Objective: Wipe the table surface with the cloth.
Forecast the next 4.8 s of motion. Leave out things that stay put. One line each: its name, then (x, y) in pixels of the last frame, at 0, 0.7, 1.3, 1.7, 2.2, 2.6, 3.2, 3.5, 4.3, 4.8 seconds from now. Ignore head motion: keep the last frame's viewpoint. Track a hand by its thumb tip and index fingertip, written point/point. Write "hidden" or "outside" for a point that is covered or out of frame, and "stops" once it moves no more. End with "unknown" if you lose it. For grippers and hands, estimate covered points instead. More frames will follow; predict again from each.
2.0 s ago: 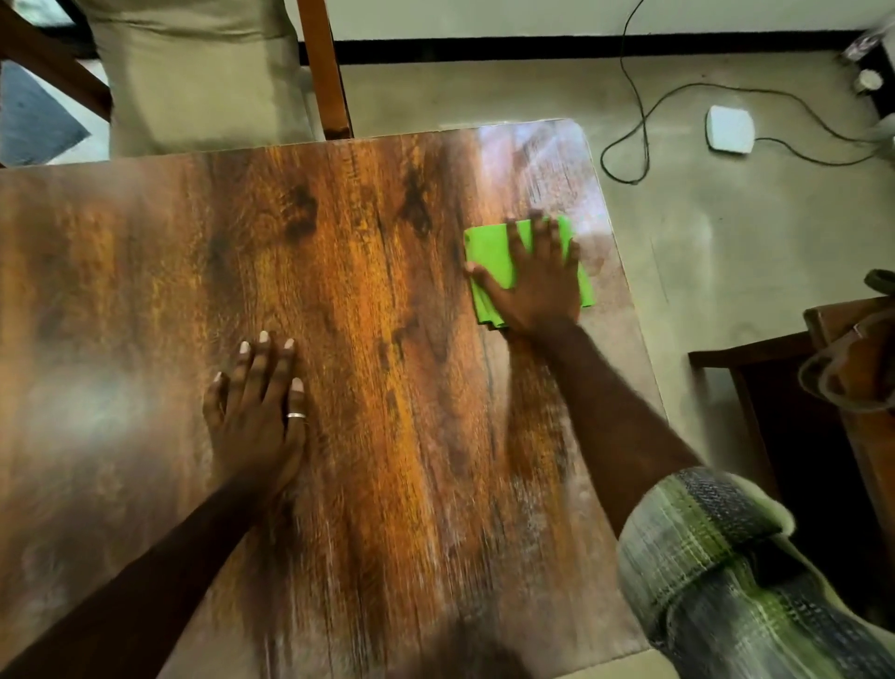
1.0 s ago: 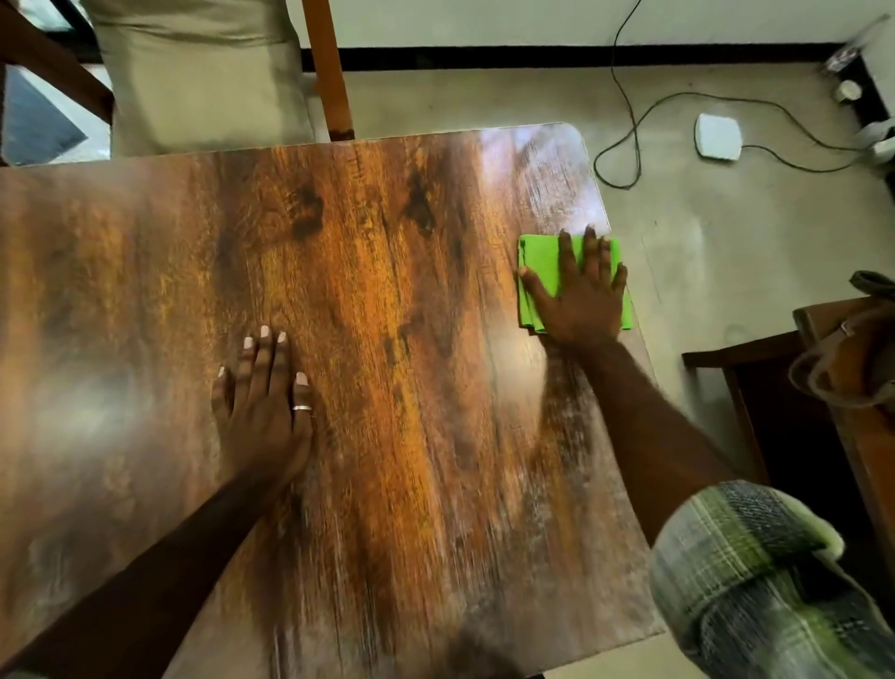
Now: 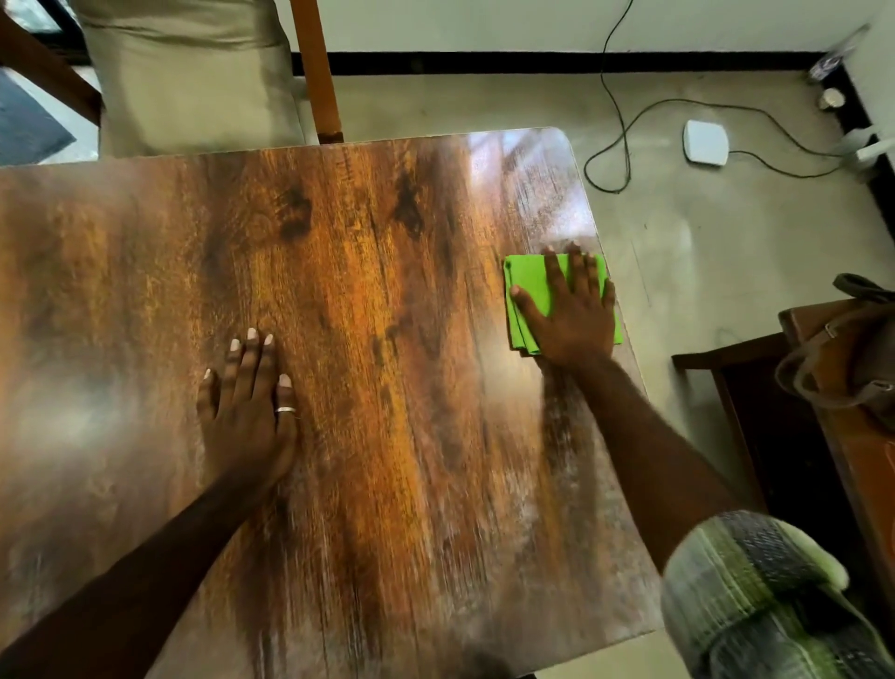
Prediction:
folded green cloth: (561, 302) (542, 210) (338, 249) (495, 212) (546, 193) (509, 160) (294, 195) (416, 173) (550, 202) (402, 223)
right hand: (520, 289)/(555, 252) (498, 197)/(530, 166) (286, 254)/(320, 203) (452, 201)/(487, 165) (503, 182)/(536, 146) (465, 143)/(500, 114) (237, 192)/(274, 146) (370, 161)/(404, 122) (511, 193)/(540, 156) (350, 212)/(392, 170)

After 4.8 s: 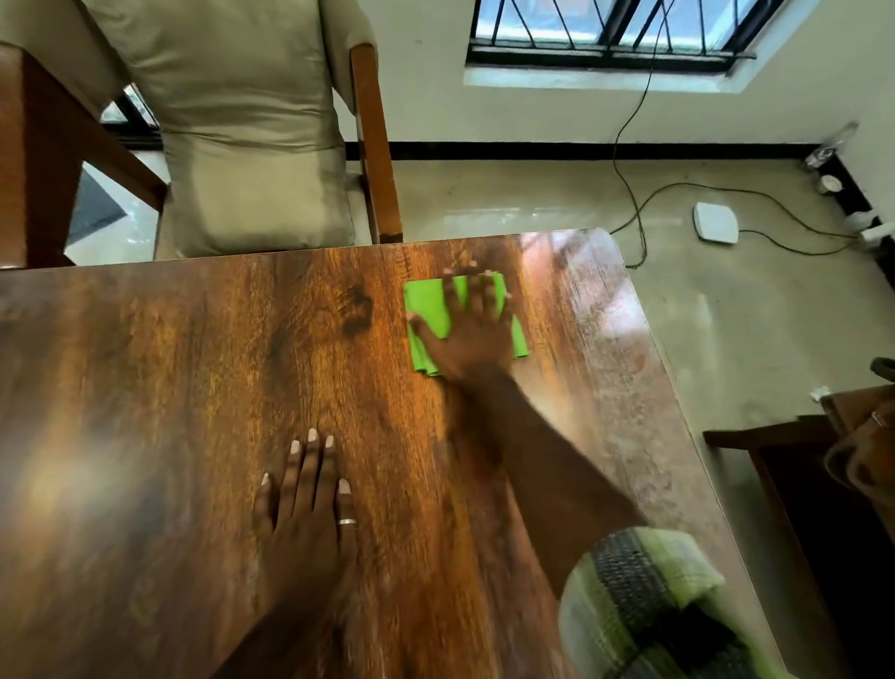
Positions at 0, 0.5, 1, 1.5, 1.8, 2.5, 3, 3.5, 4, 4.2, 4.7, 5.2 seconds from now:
folded green cloth: (463, 322) (448, 331) (613, 326) (417, 389) (425, 394) (625, 379) (593, 420) (423, 442) (649, 421) (610, 432) (430, 499) (645, 451)
right hand: (415, 313)/(453, 271) (401, 329)/(433, 281) (574, 312)/(605, 281) (363, 397)/(398, 335) (374, 399)/(407, 339) (586, 371)/(612, 325) (544, 407)/(581, 360) (372, 443)/(411, 381) (608, 407)/(643, 367) (566, 417)/(603, 373) (386, 495)/(411, 434) (617, 435)/(634, 390)

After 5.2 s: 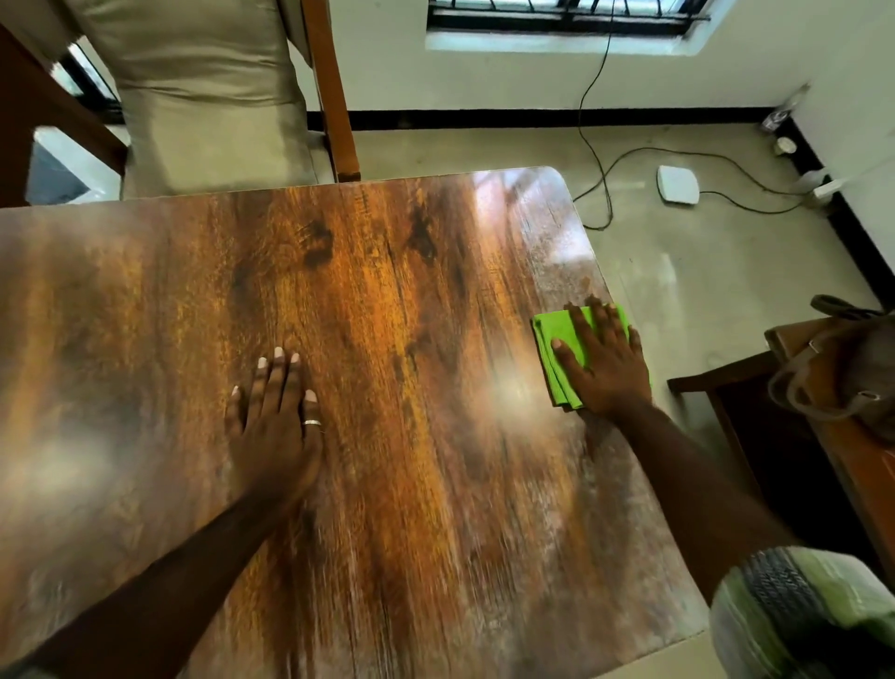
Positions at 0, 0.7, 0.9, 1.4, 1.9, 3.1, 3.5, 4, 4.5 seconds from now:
folded green cloth: (587, 356) (571, 438) (460, 465) (527, 458) (557, 474) (673, 538) (610, 555) (448, 618) (655, 557)
left hand: (305, 401)/(288, 359) (313, 521)/(297, 468) (318, 542)/(305, 489) (319, 543)/(302, 489) (323, 545)/(306, 490) outside/(351, 583) outside/(353, 585) outside/(337, 608) outside/(338, 609)
right hand: (561, 342)/(577, 304) (534, 425)/(562, 383) (415, 459)/(447, 404) (488, 450)/(515, 401) (514, 462)/(546, 412) (633, 530)/(657, 474) (567, 548)/(596, 490) (400, 631)/(426, 545) (616, 544)/(644, 491)

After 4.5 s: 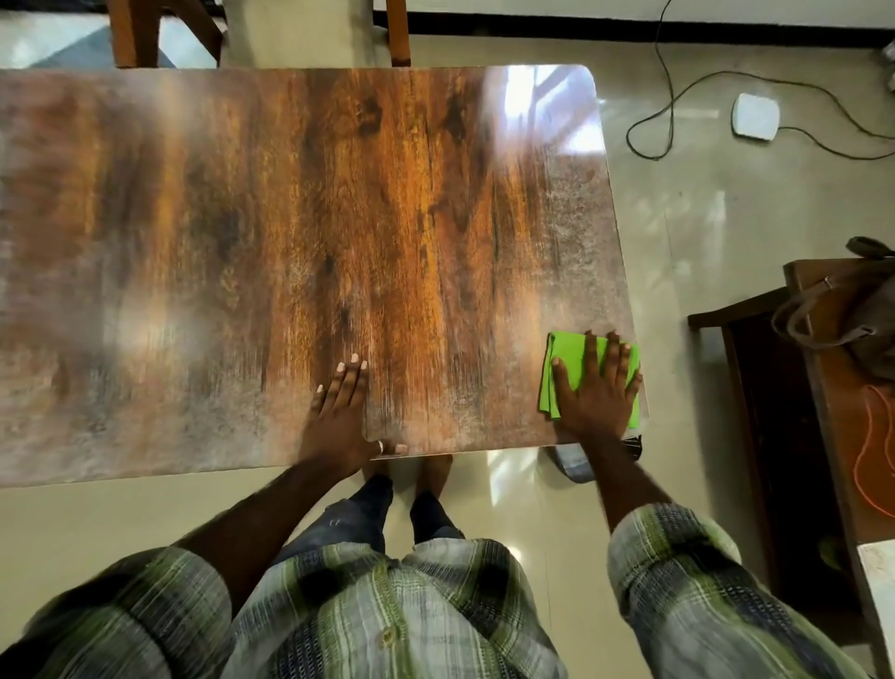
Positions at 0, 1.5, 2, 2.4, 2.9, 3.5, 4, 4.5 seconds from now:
folded green cloth: (590, 379) (606, 396) (449, 404) (321, 418) (318, 320) (457, 285) (467, 380) (331, 403)
left hand: (400, 440)/(358, 363) (370, 455)/(334, 365) (263, 466)/(236, 357) (257, 462)/(222, 360) stops
right hand: (561, 364)/(595, 337) (576, 382)/(615, 359) (418, 388)/(463, 361) (284, 412)/(326, 369) (277, 313)/(316, 275) (423, 275)/(458, 243) (436, 371)/(470, 335) (290, 400)/(329, 357)

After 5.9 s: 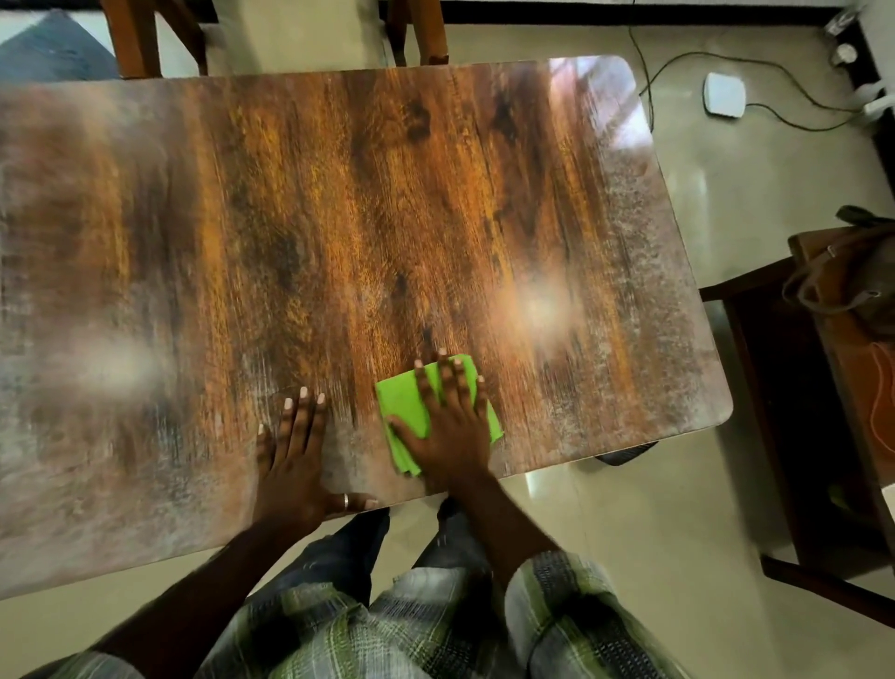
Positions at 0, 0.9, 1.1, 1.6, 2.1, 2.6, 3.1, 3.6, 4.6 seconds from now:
folded green cloth: (436, 412) (525, 348) (424, 358) (470, 348) (518, 346) (414, 375) (557, 336) (536, 273) (561, 278)
left hand: (377, 498)/(318, 403) (383, 499)/(320, 403) (383, 499)/(321, 403) (380, 500)/(320, 405) (381, 502)/(321, 404) (380, 500)/(319, 407) (385, 471)/(322, 403) (367, 377)/(300, 305) (368, 379)/(299, 305)
right hand: (397, 417)/(425, 365) (489, 339)/(518, 301) (385, 355)/(411, 311) (435, 346)/(460, 304) (480, 339)/(510, 300) (377, 379)/(400, 329) (522, 329)/(548, 290) (501, 263)/(528, 231) (530, 261)/(563, 236)

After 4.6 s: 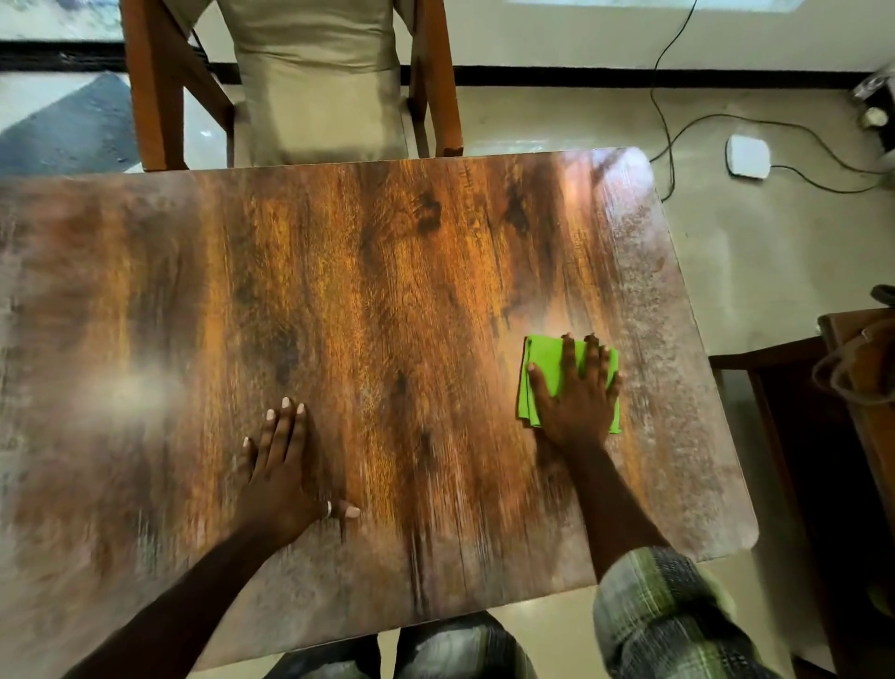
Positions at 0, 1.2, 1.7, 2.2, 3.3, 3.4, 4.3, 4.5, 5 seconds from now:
folded green cloth: (569, 384) (538, 388) (535, 324) (408, 331) (428, 326) (373, 340) (531, 306) (527, 273) (428, 273)
left hand: (356, 502)/(293, 408) (347, 496)/(295, 411) (345, 487)/(298, 408) (350, 498)/(298, 410) (360, 498)/(301, 411) stops
right hand: (536, 366)/(573, 337) (502, 375)/(538, 340) (498, 314)/(530, 278) (364, 329)/(398, 287) (386, 320)/(420, 280) (329, 336)/(362, 293) (501, 293)/(528, 260) (498, 260)/(524, 230) (393, 265)/(419, 230)

